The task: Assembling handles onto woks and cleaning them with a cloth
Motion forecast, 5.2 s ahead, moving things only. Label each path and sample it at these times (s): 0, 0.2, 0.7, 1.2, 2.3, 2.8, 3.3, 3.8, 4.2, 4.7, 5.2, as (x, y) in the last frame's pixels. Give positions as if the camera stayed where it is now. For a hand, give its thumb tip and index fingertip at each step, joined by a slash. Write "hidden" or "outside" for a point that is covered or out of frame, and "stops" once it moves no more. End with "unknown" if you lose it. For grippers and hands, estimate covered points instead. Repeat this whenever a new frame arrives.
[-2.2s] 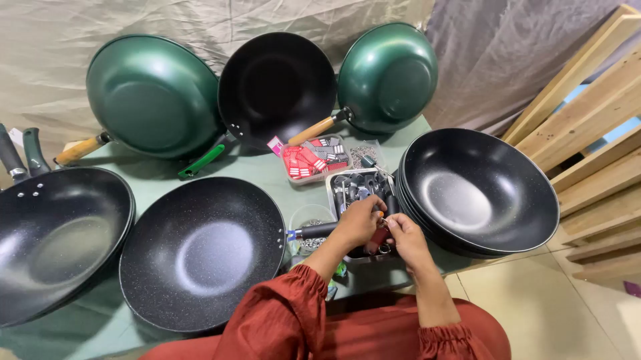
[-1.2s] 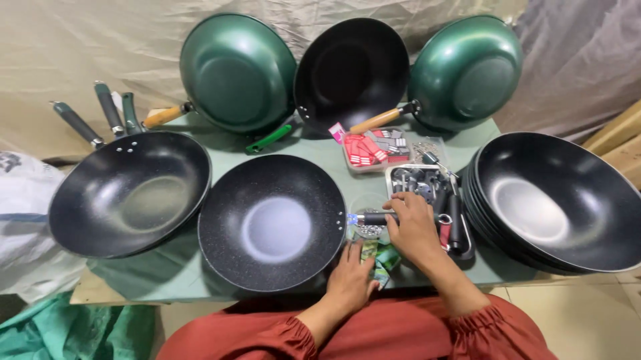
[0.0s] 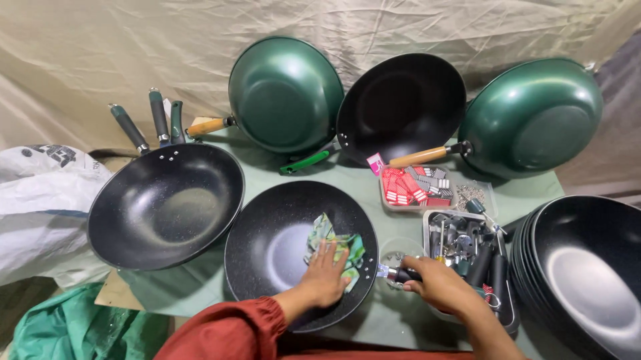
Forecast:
green patterned cloth: (335, 248) (333, 225) (291, 258) (347, 241) (344, 246) (294, 230) (335, 266) (327, 227) (342, 274) (290, 242) (346, 243)
left hand: (351, 277)/(348, 248) (349, 253)/(343, 223) (283, 284)/(304, 255) (366, 272)/(362, 242) (357, 275)/(355, 248) (301, 251)/(303, 231) (326, 298)/(345, 272) (333, 252)/(337, 230) (346, 301)/(349, 281) (290, 265)/(296, 242) (345, 275)/(355, 240)
right hand: (405, 287)/(404, 272) (407, 281)/(406, 267) (406, 274)/(403, 258) (406, 265)/(403, 252) (406, 263)/(402, 248) stops

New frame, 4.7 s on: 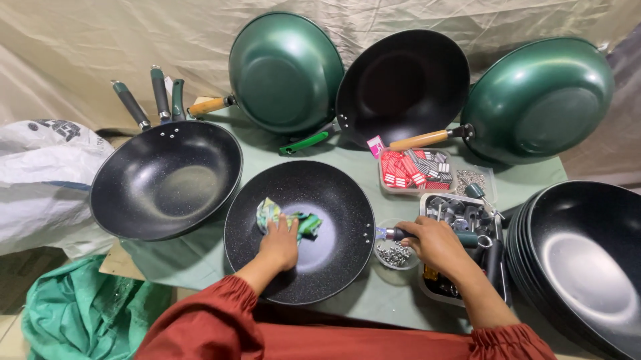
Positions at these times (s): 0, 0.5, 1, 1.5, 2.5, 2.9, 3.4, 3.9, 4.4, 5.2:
green patterned cloth: (287, 220) (342, 222) (371, 206) (302, 160) (235, 215) (263, 281) (349, 303) (374, 266) (364, 259) (366, 258)
left hand: (288, 243)/(294, 222) (341, 255)/(353, 221) (368, 222)/(386, 211) (311, 170)/(315, 159) (238, 230)/(237, 211) (248, 288)/(252, 270) (341, 314)/(343, 296) (365, 274)/(377, 246) (352, 272)/(360, 264) (354, 266)/(368, 256)

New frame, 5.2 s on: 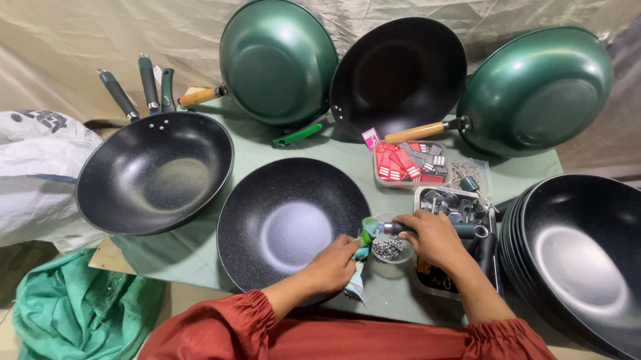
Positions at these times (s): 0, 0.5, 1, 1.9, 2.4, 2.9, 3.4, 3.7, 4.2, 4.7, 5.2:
green patterned cloth: (362, 252) (347, 238) (353, 247) (332, 232) (318, 237) (312, 199) (347, 223) (343, 245) (336, 230) (338, 237) (339, 255)
left hand: (349, 260)/(363, 250) (337, 250)/(343, 229) (343, 258)/(353, 239) (333, 232)/(332, 228) (307, 246)/(314, 230) (304, 208)/(302, 197) (342, 242)/(344, 215) (334, 262)/(341, 240) (326, 239)/(332, 223) (322, 252)/(334, 230) (323, 273)/(331, 261)

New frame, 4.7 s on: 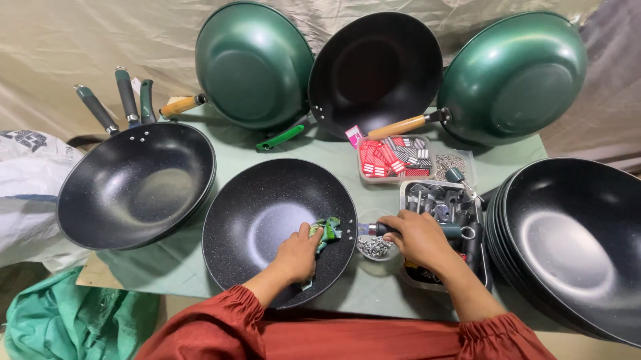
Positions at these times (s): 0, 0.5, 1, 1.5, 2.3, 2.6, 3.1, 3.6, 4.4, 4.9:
green patterned cloth: (324, 238) (325, 256) (252, 258) (236, 198) (346, 192) (360, 217) (355, 268) (348, 256) (387, 226) (426, 220)
left hand: (309, 254)/(320, 231) (310, 275)/(318, 262) (236, 273)/(244, 259) (226, 195)/(228, 191) (342, 188)/(344, 186) (353, 221)/(362, 213) (337, 278)/(356, 270) (341, 280)/(341, 251) (383, 239)/(378, 217) (418, 219)/(426, 209)
right hand: (384, 237)/(380, 222) (383, 236)/(379, 220) (385, 236)/(379, 219) (382, 236)/(377, 221) (384, 233)/(377, 218) (383, 234)/(377, 218) (386, 231)/(379, 215) (433, 231)/(425, 208) (434, 231)/(460, 196) (478, 204)/(456, 201)

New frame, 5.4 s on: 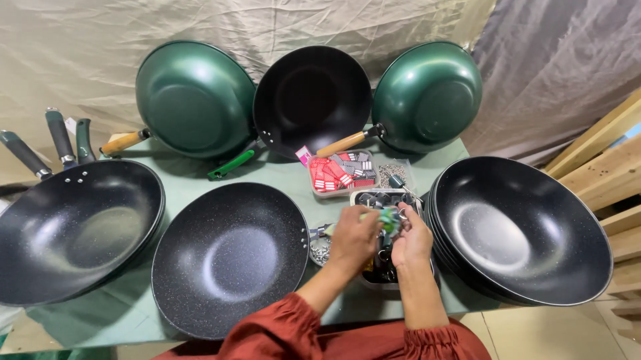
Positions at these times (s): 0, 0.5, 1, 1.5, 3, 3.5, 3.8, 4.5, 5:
green patterned cloth: (386, 221) (339, 222) (390, 216) (349, 221) (339, 231) (344, 224) (355, 219) (375, 218) (376, 220)
left hand: (380, 222)/(379, 218) (335, 234)/(330, 223) (387, 227)/(383, 211) (346, 229)/(339, 219) (336, 219)/(324, 225) (340, 218)/(334, 218) (351, 216)/(343, 218) (374, 218)/(365, 214) (372, 222)/(366, 217)

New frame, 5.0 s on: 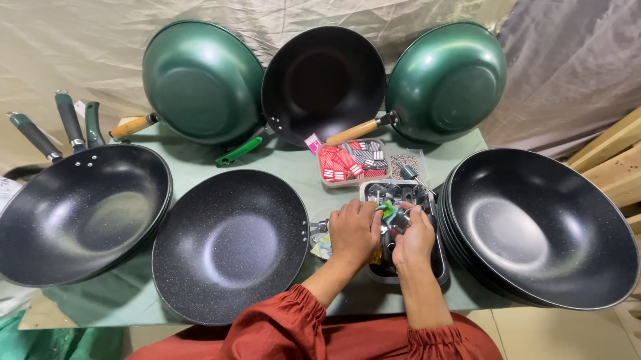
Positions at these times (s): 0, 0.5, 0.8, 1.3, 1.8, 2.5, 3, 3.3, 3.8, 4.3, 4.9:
green patterned cloth: (386, 211) (385, 203) (380, 207) (334, 230) (304, 289) (302, 288) (323, 244) (331, 236) (330, 239) (331, 245) (318, 253)
left hand: (382, 213)/(375, 208) (382, 202)/(371, 204) (381, 215)/(370, 207) (328, 233)/(324, 221) (288, 301)/(290, 276) (289, 300)/(287, 284) (319, 249)/(311, 229) (323, 234)/(321, 214) (316, 232)/(320, 220) (315, 240)/(320, 225) (308, 247)/(305, 229)
right hand: (418, 207)/(404, 204) (391, 210)/(403, 198) (392, 209)/(405, 198) (392, 207)/(404, 198) (387, 214)/(401, 195) (400, 225)/(407, 207) (410, 206)/(409, 207) (409, 205)/(409, 205) (408, 209)/(402, 202) (420, 230)/(411, 220) (403, 261)/(416, 241)

